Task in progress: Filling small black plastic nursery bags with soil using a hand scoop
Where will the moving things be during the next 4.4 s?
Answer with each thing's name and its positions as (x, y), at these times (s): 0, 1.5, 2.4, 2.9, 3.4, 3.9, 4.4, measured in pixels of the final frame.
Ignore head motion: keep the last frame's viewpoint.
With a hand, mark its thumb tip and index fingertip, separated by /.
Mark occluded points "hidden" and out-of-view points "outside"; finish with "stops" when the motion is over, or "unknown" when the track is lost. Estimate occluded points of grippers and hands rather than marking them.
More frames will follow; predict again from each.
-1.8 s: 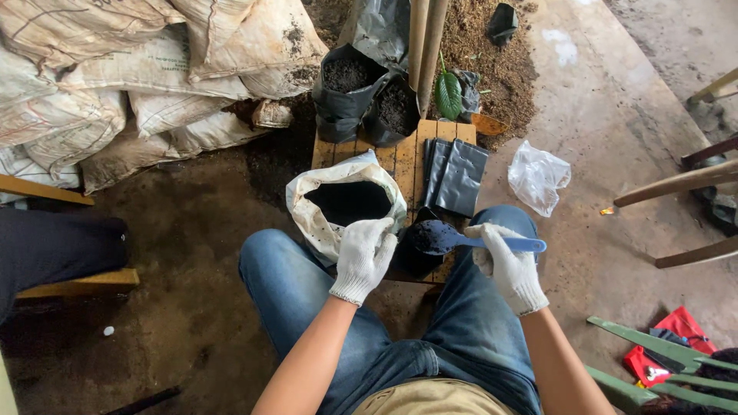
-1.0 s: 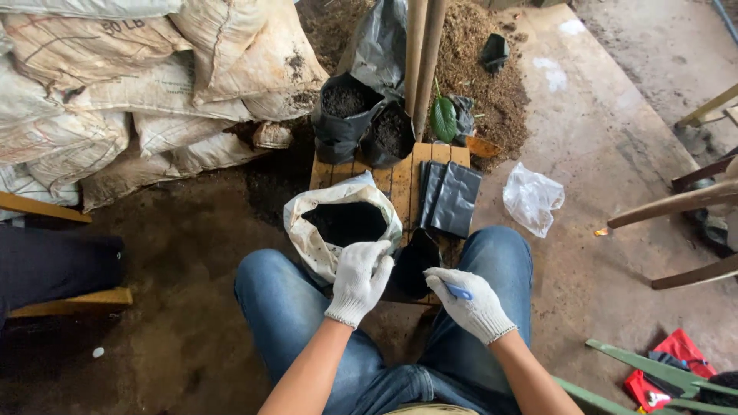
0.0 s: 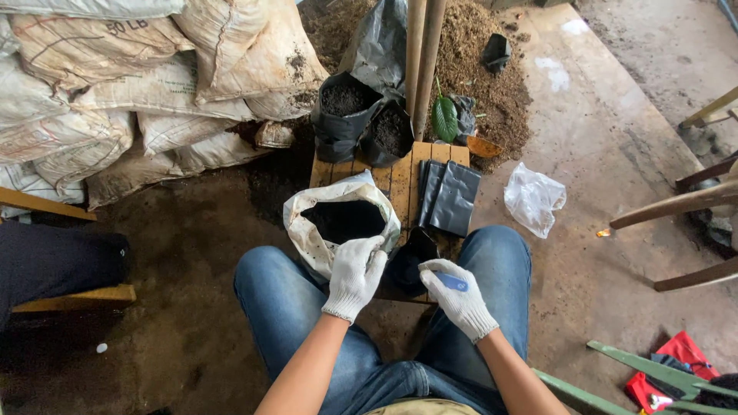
blue plastic hand scoop: (436, 278) (372, 225) (346, 240) (370, 220) (443, 240) (444, 281) (441, 286)
left hand: (385, 251)/(385, 238) (315, 242)/(307, 230) (317, 237)/(307, 227) (322, 236)/(313, 222) (365, 242)/(364, 225) (374, 248)/(375, 230) (388, 255)/(388, 239)
right hand: (421, 272)/(420, 266) (367, 226)/(361, 220) (340, 246)/(331, 235) (382, 205)/(371, 217) (492, 220)/(453, 228) (428, 266)/(425, 266) (426, 272)/(423, 272)

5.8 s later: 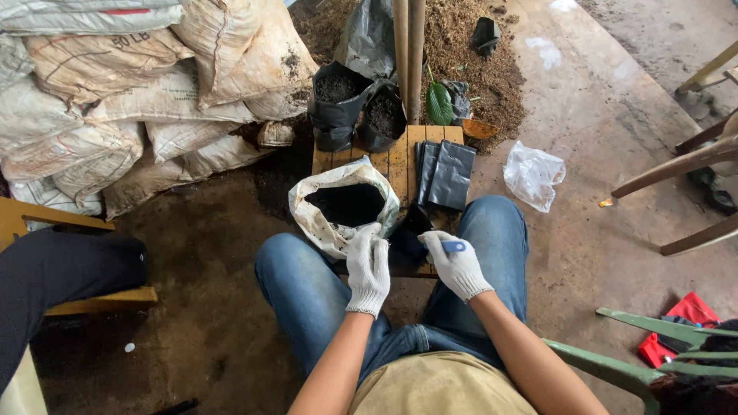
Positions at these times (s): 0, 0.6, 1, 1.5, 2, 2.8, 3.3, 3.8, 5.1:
blue plastic hand scoop: (438, 247) (445, 243) (439, 256) (438, 258) (439, 257) (443, 257) (446, 255) (443, 241) (360, 210)
left hand: (380, 239)/(378, 224) (383, 242)/(381, 227) (379, 238)/(377, 223) (377, 235)/(374, 221) (371, 237)/(369, 223) (374, 237)/(371, 223) (371, 236)/(368, 222) (361, 237)/(357, 224) (328, 227)/(321, 217)
right hand: (426, 234)/(420, 237) (427, 231)/(427, 233) (423, 245)/(425, 244) (423, 248)/(424, 248) (423, 244)/(423, 245) (427, 243)/(425, 246) (434, 246)/(431, 249) (460, 225)/(446, 235) (353, 210)/(349, 207)

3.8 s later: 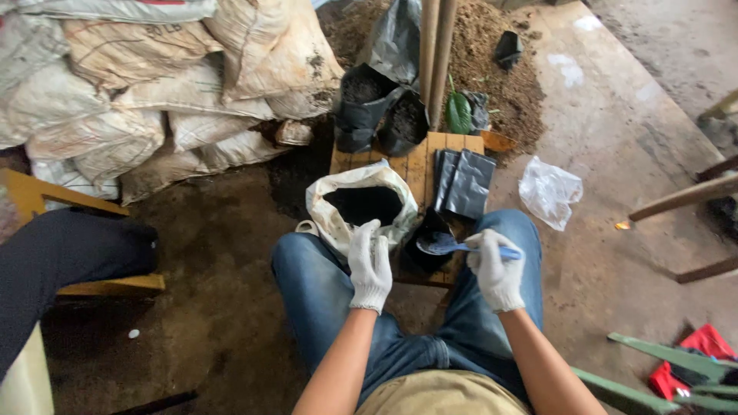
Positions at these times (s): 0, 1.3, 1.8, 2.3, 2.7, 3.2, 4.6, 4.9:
blue plastic hand scoop: (464, 247) (381, 210) (381, 221) (390, 209) (404, 208) (430, 212) (455, 266) (453, 265)
left hand: (381, 237)/(377, 223) (347, 225)/(340, 214) (349, 223)/(341, 213) (351, 226)/(341, 214) (356, 228)/(342, 213) (374, 230)/(367, 214) (395, 234)/(389, 217) (394, 234)/(388, 218)
right hand: (481, 232)/(467, 241) (374, 209)/(369, 207) (379, 217)/(372, 215) (400, 197)/(390, 201) (426, 192)/(412, 197) (462, 193)/(441, 201) (438, 256)/(436, 254) (438, 258)/(437, 256)

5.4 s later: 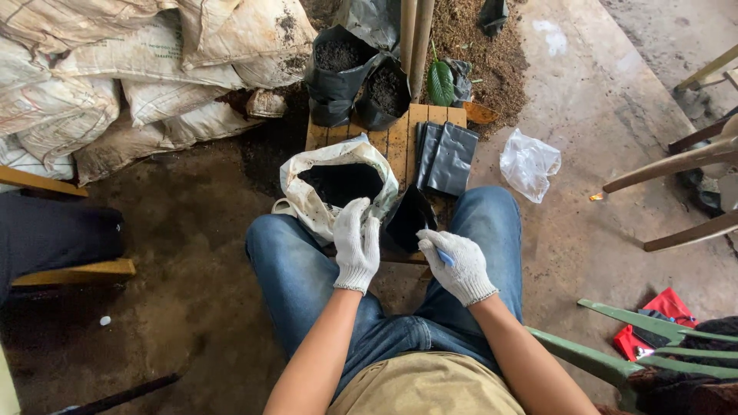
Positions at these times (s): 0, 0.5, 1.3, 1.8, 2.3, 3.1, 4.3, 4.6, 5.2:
blue plastic hand scoop: (438, 250) (445, 233) (445, 221) (444, 231) (433, 231) (384, 200) (372, 191) (358, 177) (373, 186)
left hand: (374, 218)/(368, 200) (374, 218)/(368, 201) (373, 218)/(368, 201) (371, 217)/(365, 200) (360, 218)/(354, 200) (325, 213)/(317, 201) stops
right hand: (423, 240)/(422, 238) (442, 221)/(432, 224) (448, 212)/(436, 214) (445, 220)/(433, 224) (433, 221)/(425, 228) (385, 205)/(384, 193) (372, 202)/(381, 198) (367, 195)/(371, 190) (379, 199)/(379, 193)

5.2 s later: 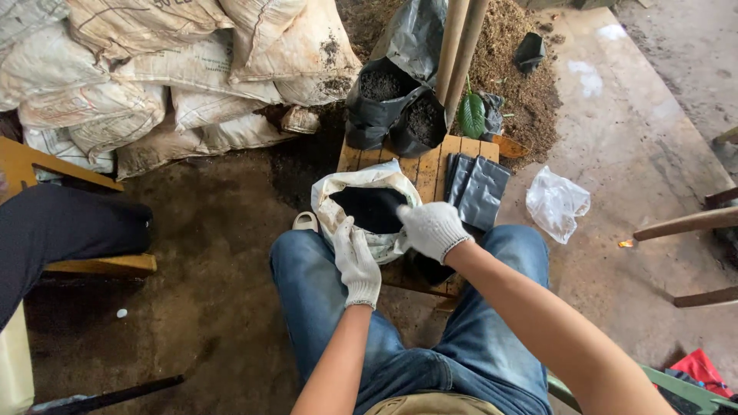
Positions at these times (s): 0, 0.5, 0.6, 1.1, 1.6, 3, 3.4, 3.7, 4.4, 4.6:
blue plastic hand scoop: (402, 213) (399, 207) (396, 214) (386, 217) (400, 216) (470, 235) (501, 251) (477, 259) (473, 264) (469, 261)
left hand: (355, 232)/(350, 220) (355, 233)/(350, 220) (355, 233)/(350, 220) (355, 232)/(350, 219) (355, 232)/(351, 219) (413, 265)/(380, 219) (421, 263)/(398, 223) (408, 250)/(394, 221) (440, 273)/(436, 253) (433, 265)/(427, 246)
right hand: (408, 226)/(408, 220) (415, 231)/(411, 222) (421, 234)/(412, 224) (400, 242)/(399, 231) (399, 213)/(409, 197) (522, 224)/(496, 225) (537, 232)/(511, 241) (465, 246)/(459, 246) (472, 253)/(464, 255) (479, 251)/(466, 255)

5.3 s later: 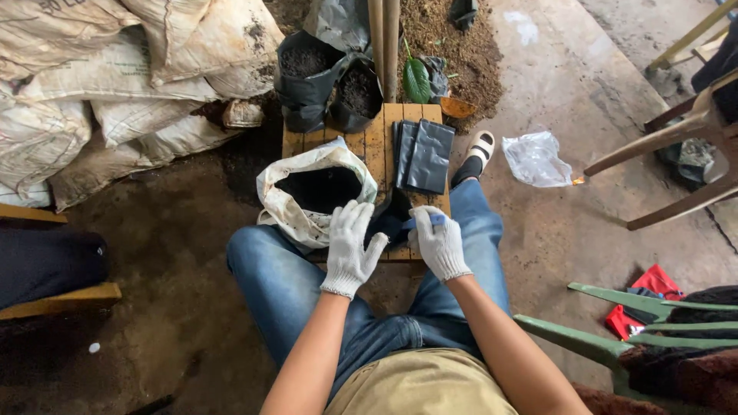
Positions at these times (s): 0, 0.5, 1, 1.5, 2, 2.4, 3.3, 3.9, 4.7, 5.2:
blue plastic hand scoop: (419, 222) (422, 213) (430, 213) (426, 218) (422, 204) (426, 198) (421, 200) (427, 204) (429, 209) (430, 210)
left hand: (386, 235)/(371, 206) (384, 234)/(376, 209) (374, 229)/(367, 207) (373, 229)/(367, 207) (373, 228)/(368, 208) (371, 228)/(366, 207) (367, 225)/(363, 206) stops
right hand: (419, 210)/(410, 217) (423, 201)/(415, 207) (423, 201)/(415, 206) (423, 206)/(415, 214) (413, 199)/(407, 206) (416, 195)/(411, 206) (410, 198)/(415, 216) (419, 200)/(414, 208) stops

